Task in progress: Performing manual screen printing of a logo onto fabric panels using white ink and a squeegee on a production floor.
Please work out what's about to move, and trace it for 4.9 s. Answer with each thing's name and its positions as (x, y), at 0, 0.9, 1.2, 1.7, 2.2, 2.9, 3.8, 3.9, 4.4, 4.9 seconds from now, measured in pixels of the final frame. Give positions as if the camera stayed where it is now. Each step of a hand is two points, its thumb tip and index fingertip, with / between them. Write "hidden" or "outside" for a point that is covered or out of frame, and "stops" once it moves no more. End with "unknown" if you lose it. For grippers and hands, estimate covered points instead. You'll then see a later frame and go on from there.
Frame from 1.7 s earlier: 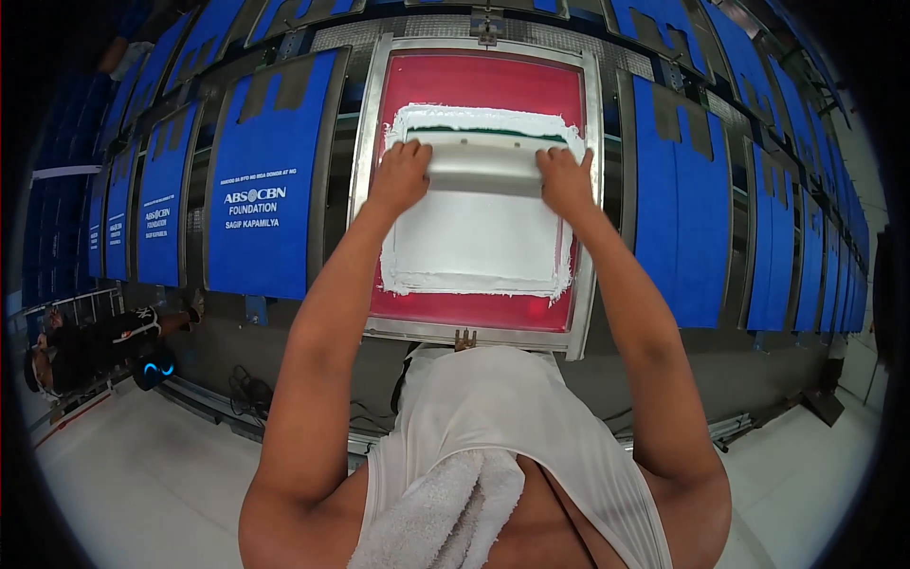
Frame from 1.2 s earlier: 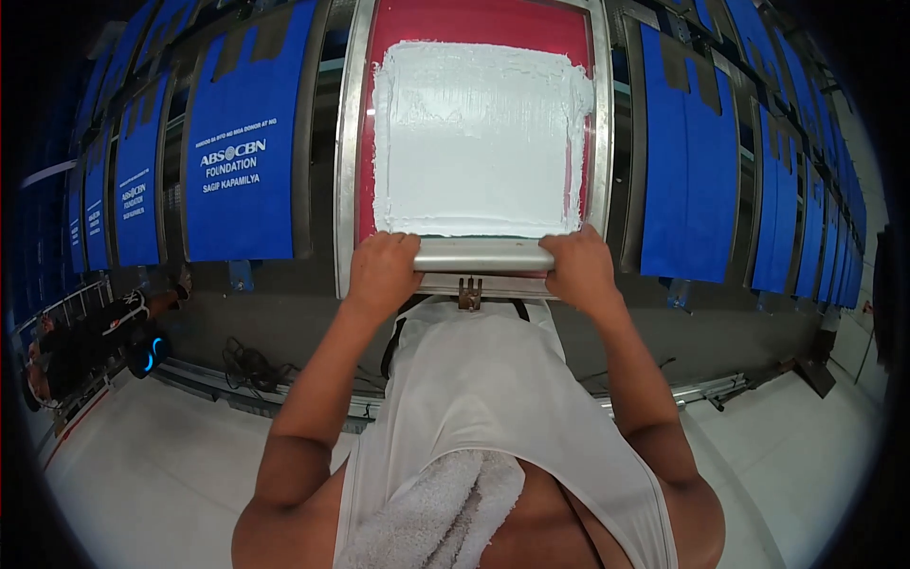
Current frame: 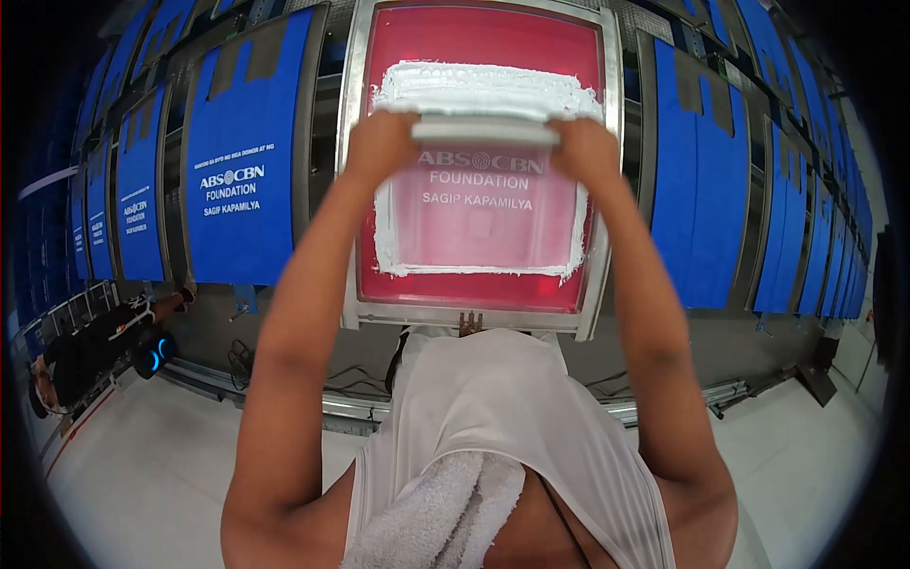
metal-handled squeegee: (483, 129) (491, 82) (469, 52) (452, 77) (474, 290) (502, 239) (694, 243) (695, 245) (695, 245) (706, 301)
aluminium printing screen with red mesh: (481, 164) (481, 164) (481, 164) (476, 163) (479, 154) (489, 172) (674, 200) stops
left hand: (413, 149)/(412, 133) (423, 98)/(415, 75) (436, 272)/(422, 276) (474, 348)/(472, 361) (476, 329)/(469, 345) (342, 254)/(339, 238) (611, 240)/(590, 228) (614, 239)/(591, 224) (610, 234)/(581, 218) (678, 305)/(681, 272)
right hand: (561, 154)/(551, 133) (572, 99)/(557, 80) (570, 67)/(553, 46) (525, 91)/(504, 71) (537, 304)/(526, 279) (605, 253)/(605, 235) (743, 263)/(742, 248) (743, 266)/(741, 250) (742, 268)/(740, 250) (737, 306)/(736, 289)

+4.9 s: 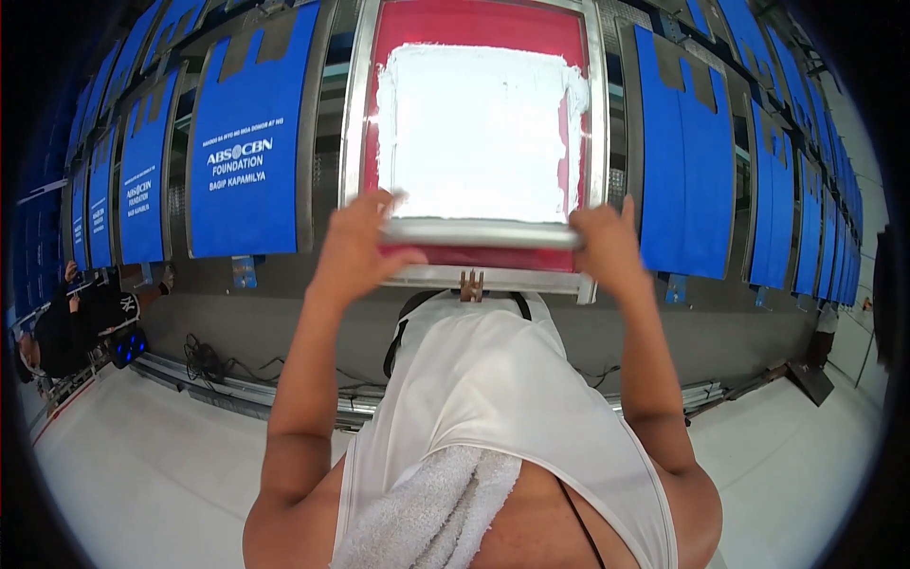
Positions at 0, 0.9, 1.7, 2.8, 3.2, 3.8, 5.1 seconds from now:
metal-handled squeegee: (481, 233) (483, 245) (481, 89) (483, 220) (484, 97) (467, 38) (480, 176)
left hand: (402, 235)/(383, 191) (412, 258)/(419, 228) (424, 105)/(422, 92) (413, 212)/(421, 199) (426, 109)/(426, 96) (469, 302)/(458, 310) (353, 215)/(345, 216)
right hand: (583, 248)/(572, 222) (561, 257)/(553, 237) (545, 108)/(537, 94) (561, 229)/(543, 203) (548, 118)/(542, 105) (546, 53)/(532, 39) (565, 190)/(567, 175)

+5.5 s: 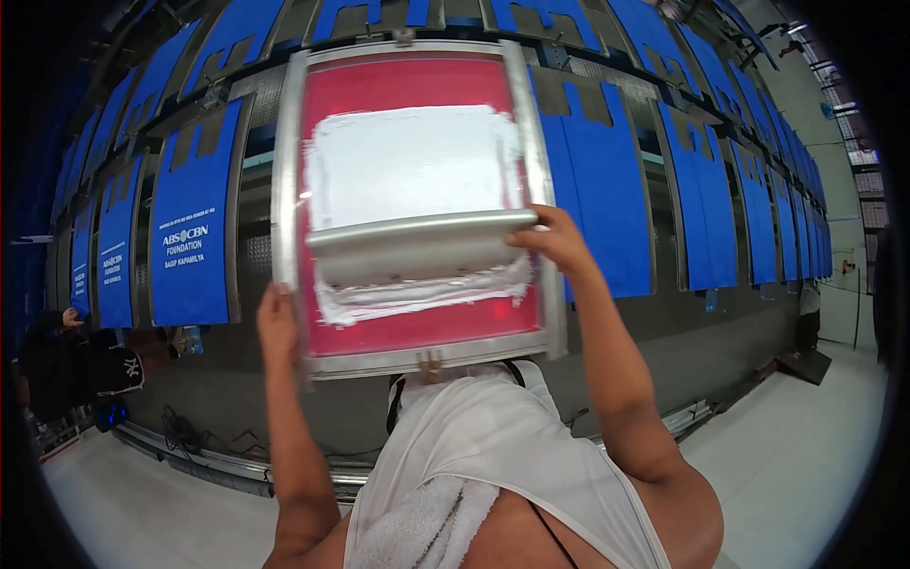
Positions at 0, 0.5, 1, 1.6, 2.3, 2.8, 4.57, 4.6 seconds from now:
metal-handled squeegee: (421, 243) (604, 236) (595, 228) (618, 276) (613, 259) (614, 285) (593, 147) (594, 143)
aluminium printing screen with red mesh: (414, 205) (588, 205) (579, 207) (579, 199) stops
left hand: (284, 284)/(285, 279) (504, 254)/(486, 248) (495, 245)/(480, 240) (589, 274)/(586, 255) (566, 272)/(574, 250) (573, 295)/(582, 277) (565, 154)/(558, 140) (567, 151)/(559, 137)
right hand: (514, 241)/(514, 225) (666, 239)/(662, 226) (654, 233)/(648, 219) (656, 279)/(649, 269) (654, 258)/(648, 247) (646, 286)/(639, 272) (632, 162)/(621, 153) (634, 158)/(621, 148)

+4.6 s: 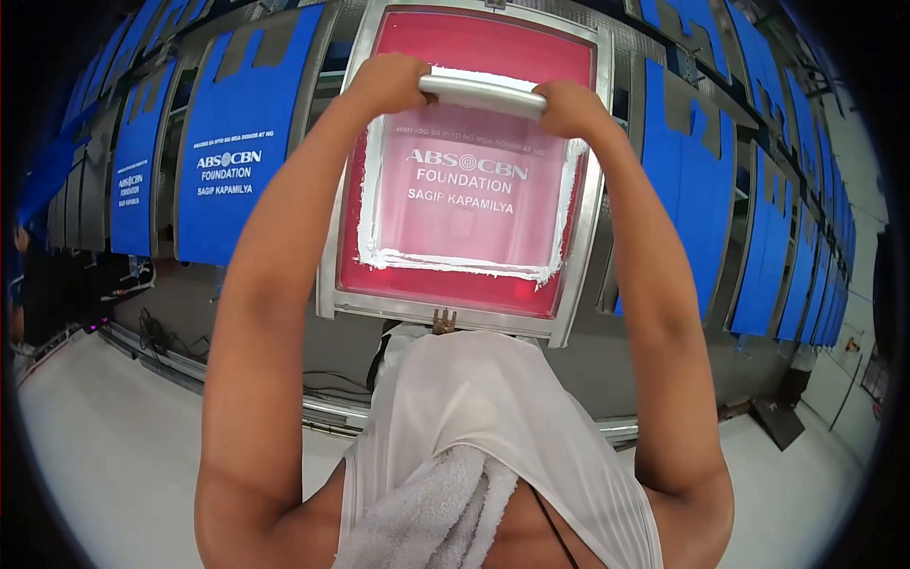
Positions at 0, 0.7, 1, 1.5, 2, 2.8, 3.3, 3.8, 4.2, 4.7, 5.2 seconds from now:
metal-handled squeegee: (482, 92) (462, 55) (447, 202) (461, 245) (469, 208) (562, 230) (557, 223) (555, 284) (573, 157) (553, 293) (557, 214)
aluminium printing screen with red mesh: (468, 162) (467, 165) (462, 164) (464, 166) (462, 174) (549, 191) stops
left hand: (427, 102)/(423, 84) (449, 341)/(447, 351) (450, 342)/(445, 360) (453, 332)/(439, 346) (313, 230)/(310, 216) (439, 234)/(430, 220) (436, 222)/(424, 211) (512, 279)/(518, 259) (520, 166)/(526, 151) (505, 299)/(513, 281) (507, 217)/(515, 205)
right hand: (550, 118)/(538, 102) (523, 74)/(505, 53) (518, 221)/(496, 188) (559, 270)/(564, 246) (560, 235)/(561, 215) (634, 254)/(636, 234) (624, 247)/(625, 229) (608, 297)/(603, 282) (619, 190)/(614, 176) (601, 303)/(595, 290) (598, 237)/(594, 218)

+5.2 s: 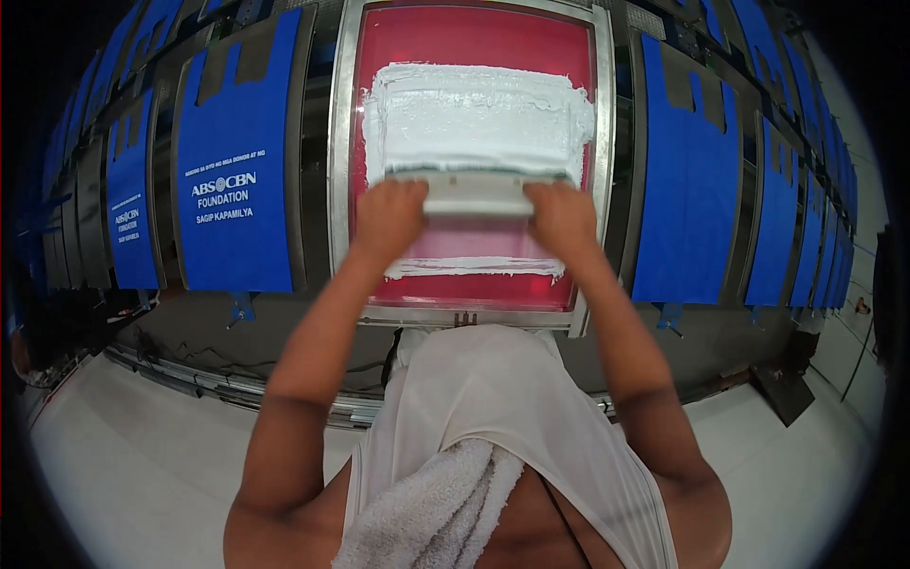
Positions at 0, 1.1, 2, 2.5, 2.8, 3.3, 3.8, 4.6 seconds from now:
metal-handled squeegee: (478, 196) (475, 220) (450, 49) (452, 72) (460, 285) (480, 236) (486, 220) (686, 233)
aluminium printing screen with red mesh: (476, 158) (476, 158) (476, 158) (472, 166) (468, 159) (466, 165) (471, 165) (664, 198)
left hand: (414, 210)/(419, 195) (409, 227)/(414, 205) (429, 250)/(411, 242) (472, 349)/(469, 361) (472, 345)/(470, 359) (437, 322)/(422, 332) (334, 254)/(325, 237) (599, 244)/(577, 229)
right hand: (539, 218)/(532, 194) (550, 235)/(536, 209) (553, 75)/(533, 55) (525, 93)/(502, 67) (524, 300)/(503, 273) (567, 258)/(574, 235) (596, 239)/(597, 223) (737, 256)/(736, 238)

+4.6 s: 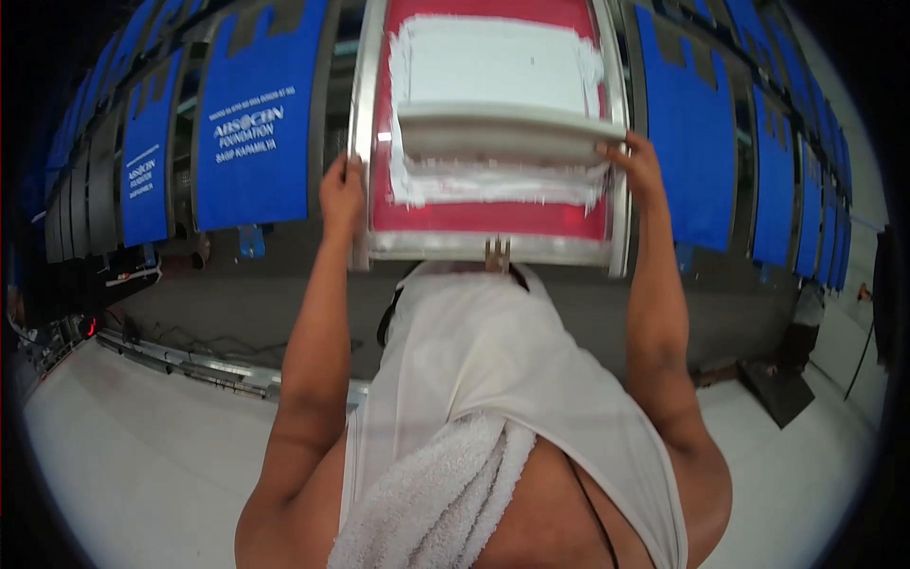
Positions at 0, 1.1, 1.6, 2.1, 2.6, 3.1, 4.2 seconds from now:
metal-handled squeegee: (508, 135) (494, 150) (498, 160) (489, 179) (512, 126) (514, 61) (495, 41)
right hand: (599, 151)/(601, 134) (592, 171)/(580, 145) (588, 174)/(577, 155) (580, 194)/(572, 176) (600, 169)/(587, 144) (690, 60)/(663, 29) (579, 79)/(579, 54)

